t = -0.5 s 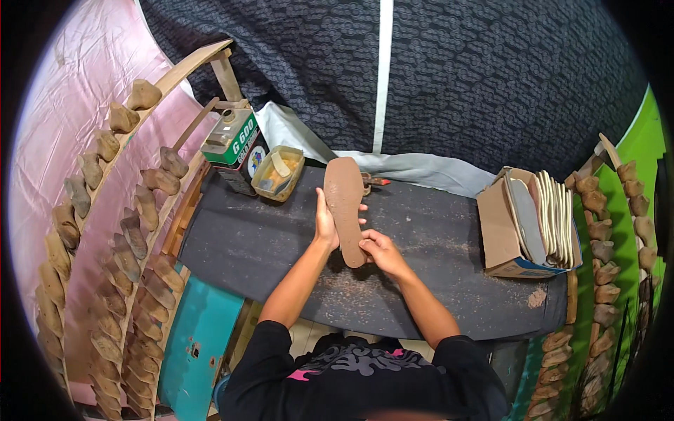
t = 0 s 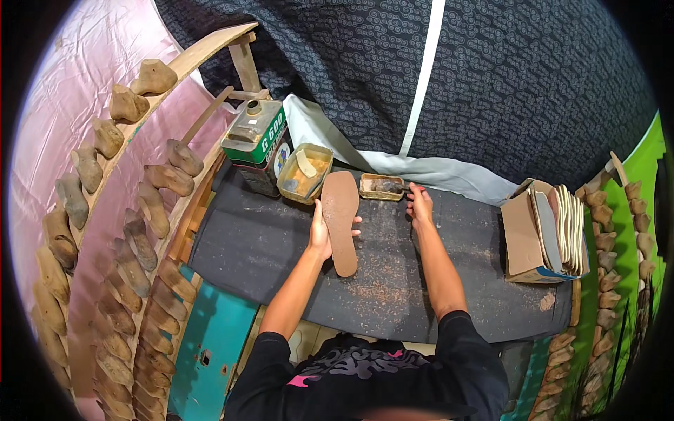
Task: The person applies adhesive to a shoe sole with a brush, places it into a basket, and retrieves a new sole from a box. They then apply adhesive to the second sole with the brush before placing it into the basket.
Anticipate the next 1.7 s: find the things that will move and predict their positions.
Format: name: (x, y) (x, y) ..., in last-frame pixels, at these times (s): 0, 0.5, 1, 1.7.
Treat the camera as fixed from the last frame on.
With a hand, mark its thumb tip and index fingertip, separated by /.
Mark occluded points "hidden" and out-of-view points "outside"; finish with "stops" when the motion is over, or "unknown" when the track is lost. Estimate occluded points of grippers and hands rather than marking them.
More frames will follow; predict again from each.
brown shoe sole: (340, 221) (350, 214) (369, 218) (373, 228)
red-handled glue brush: (398, 187) (395, 178) (427, 180) (419, 202)
left hand: (317, 198)/(347, 197) (326, 194)/(360, 194) (344, 197)/(382, 196) (352, 205)/(390, 206)
right hand: (412, 183)/(411, 188) (404, 173)/(405, 173) (446, 179)/(442, 176) (440, 200)/(436, 197)

